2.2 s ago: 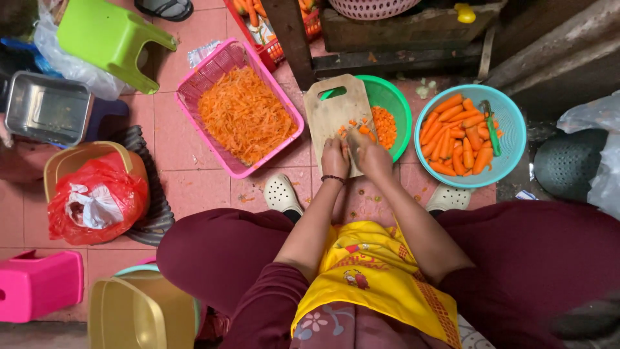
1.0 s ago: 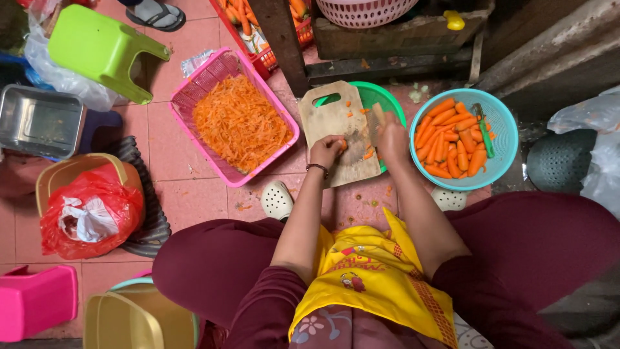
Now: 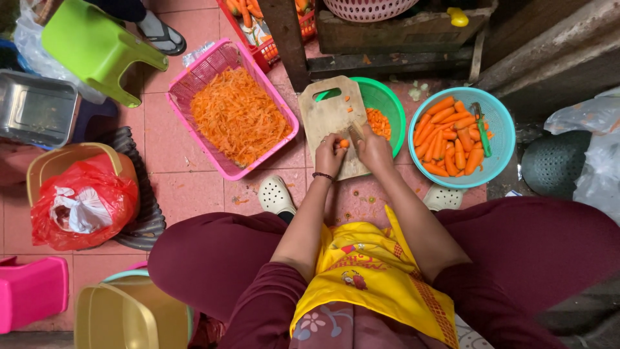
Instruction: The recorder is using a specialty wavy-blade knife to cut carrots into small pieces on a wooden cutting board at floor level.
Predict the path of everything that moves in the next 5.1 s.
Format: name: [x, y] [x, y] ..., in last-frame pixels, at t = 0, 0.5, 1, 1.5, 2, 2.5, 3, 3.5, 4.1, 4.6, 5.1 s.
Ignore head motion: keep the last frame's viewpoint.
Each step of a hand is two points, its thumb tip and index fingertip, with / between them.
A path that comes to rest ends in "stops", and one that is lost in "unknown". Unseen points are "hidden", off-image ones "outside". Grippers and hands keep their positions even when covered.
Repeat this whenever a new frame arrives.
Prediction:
wavy-blade knife with wooden handle: [356, 135] [348, 136] [351, 139] [347, 137] [347, 138] [344, 142] [352, 137] [348, 138] [346, 138] [347, 140] [370, 130]
small carrot chunk: [343, 143] [342, 145] [342, 146] [342, 147] [344, 148] [343, 150] [342, 148] [344, 148] [344, 149] [342, 149] [361, 143]
left hand: [347, 150]/[343, 141] [350, 148]/[344, 145] [349, 151]/[346, 148] [348, 151]/[341, 146] [342, 150]/[340, 148] [338, 149]/[339, 147] [342, 152]/[339, 145] [346, 151]/[343, 146] [344, 152]/[341, 151] [344, 149]/[341, 149] [360, 148]/[359, 137]
right hand: [360, 143]/[362, 131] [355, 146]/[353, 139] [356, 148]/[360, 133] [353, 149]/[350, 137] [354, 150]/[351, 139] [354, 151]/[353, 141] [359, 146]/[359, 134] [357, 149]/[355, 139] [354, 150]/[355, 144] [354, 152]/[354, 147] [375, 136]/[379, 127]

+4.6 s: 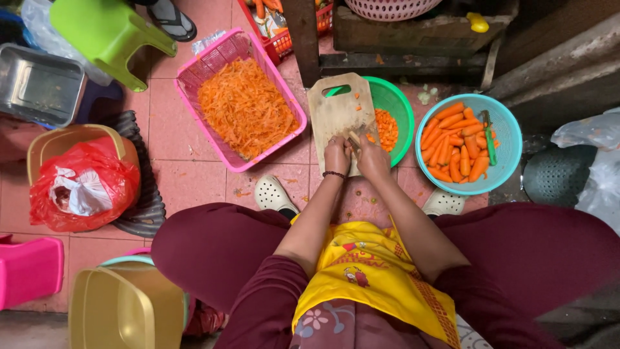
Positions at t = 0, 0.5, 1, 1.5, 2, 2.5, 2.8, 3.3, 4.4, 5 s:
wavy-blade knife with wooden handle: [355, 140] [379, 131] [369, 133] [358, 142] [359, 136] [354, 137] [351, 140] [352, 138] [365, 137] [374, 127]
small carrot chunk: [349, 148] [368, 143] [354, 129] [339, 136] [348, 145] stops
left hand: [350, 149]/[347, 148] [367, 149]/[366, 137] [354, 132]/[353, 126] [345, 135]/[343, 134] [349, 149]/[348, 143] [348, 148]/[345, 145] [348, 149]/[344, 146] [345, 147]/[343, 146] [348, 151]/[350, 143] [349, 153]/[347, 147]
right hand: [361, 152]/[362, 147] [384, 138]/[389, 128] [373, 141]/[376, 130] [362, 149]/[366, 137] [363, 148]/[366, 136] [361, 150]/[364, 137] [358, 151]/[359, 144] [358, 152]/[359, 144] [368, 145]/[372, 136] [378, 139]/[381, 130]

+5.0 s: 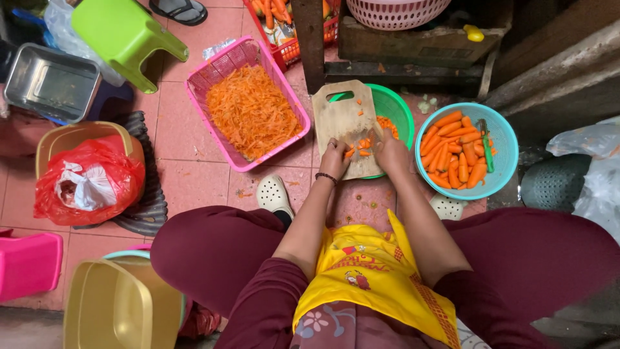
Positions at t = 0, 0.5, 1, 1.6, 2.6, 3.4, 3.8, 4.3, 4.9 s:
wavy-blade knife with wooden handle: [375, 133] [378, 138] [378, 142] [371, 146] [357, 148] stops
small carrot chunk: [350, 153] [362, 148] [367, 146] [357, 154] [344, 158] stops
left hand: [351, 158]/[348, 152] [361, 158]/[355, 157] [363, 155]/[361, 151] [355, 158]/[354, 153] [345, 164]/[341, 155] [355, 158]/[352, 145] [349, 159]/[348, 148] [347, 156]/[347, 145] [348, 162]/[347, 157]
right hand: [379, 145]/[382, 136] [384, 149]/[387, 139] [383, 152]/[386, 143] [380, 157]/[379, 147] [364, 159]/[363, 150] [355, 166]/[358, 154] [354, 161]/[360, 153] [352, 161]/[357, 150] [361, 161]/[362, 149]

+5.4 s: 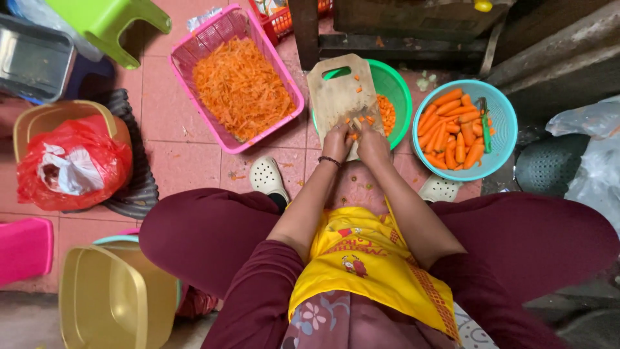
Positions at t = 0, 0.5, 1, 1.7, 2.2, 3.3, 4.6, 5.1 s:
wavy-blade knife with wooden handle: [356, 126] [358, 129] [378, 101] [395, 82] hidden hidden [349, 111] [357, 142]
long peeled carrot: hidden hidden hidden hidden hidden hidden [326, 132] [332, 108]
left hand: [352, 139]/[350, 135] [346, 137]/[347, 133] [328, 133]/[309, 111] [329, 133]/[312, 108] [431, 112]/[437, 107] [442, 155]/[454, 151] [348, 134]/[346, 123] [341, 116]/[334, 93]
right hand: [364, 140]/[364, 125] [363, 139]/[367, 127] [379, 111]/[384, 105] [392, 90]/[401, 89] [404, 121]/[405, 102] [431, 117]/[430, 107] [359, 126]/[357, 115] [368, 147]/[369, 146]

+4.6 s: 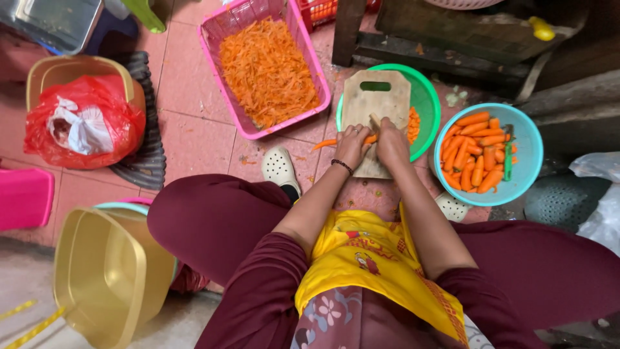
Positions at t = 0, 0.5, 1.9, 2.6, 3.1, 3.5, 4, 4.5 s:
wavy-blade knife with wooden handle: [375, 125] [378, 156] [383, 110] [367, 119] [366, 120] [385, 121] [416, 129] [451, 133]
long peeled carrot: [349, 142] [361, 121] [365, 126] [364, 128] [362, 133] [373, 111] [412, 108] [432, 113]
left hand: [370, 147]/[370, 136] [368, 129]/[366, 107] [357, 135]/[359, 126] [359, 136]/[361, 126] [360, 140]/[357, 127] [377, 119]/[382, 97] [414, 121]/[425, 93] [429, 113]/[441, 97]
right hand: [383, 141]/[383, 130] [389, 163]/[389, 161] [388, 126]/[390, 113] [379, 130]/[376, 119] [376, 129]/[373, 119] [394, 132]/[389, 119] [430, 134]/[420, 126] [455, 136]/[459, 126]

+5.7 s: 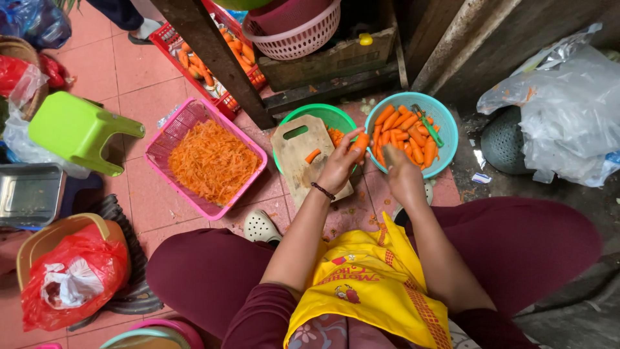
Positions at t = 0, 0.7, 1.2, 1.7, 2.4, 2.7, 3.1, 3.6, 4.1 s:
wavy-blade knife with wooden handle: [390, 155] [362, 164] [367, 166] [386, 166] [375, 170] [372, 172] [389, 169] stops
long peeled carrot: [359, 145] [357, 138] [362, 143] [366, 155] [368, 150] [366, 153] [367, 160] [367, 168] [367, 172]
left hand: [359, 149]/[360, 127] [352, 147]/[358, 119] [357, 156]/[367, 128] [361, 159]/[371, 137] [363, 163]/[373, 137] [365, 163]/[371, 140] [361, 164]/[369, 142] [362, 166]/[372, 153] [366, 166]/[377, 154]
right hand: [390, 165]/[394, 150] [376, 169]/[361, 152] [378, 172]/[367, 155] [382, 168]/[386, 156] [385, 179]/[373, 162] [378, 174]/[377, 162] [386, 172]/[392, 160] [386, 176]/[392, 164] [388, 179]/[391, 162]

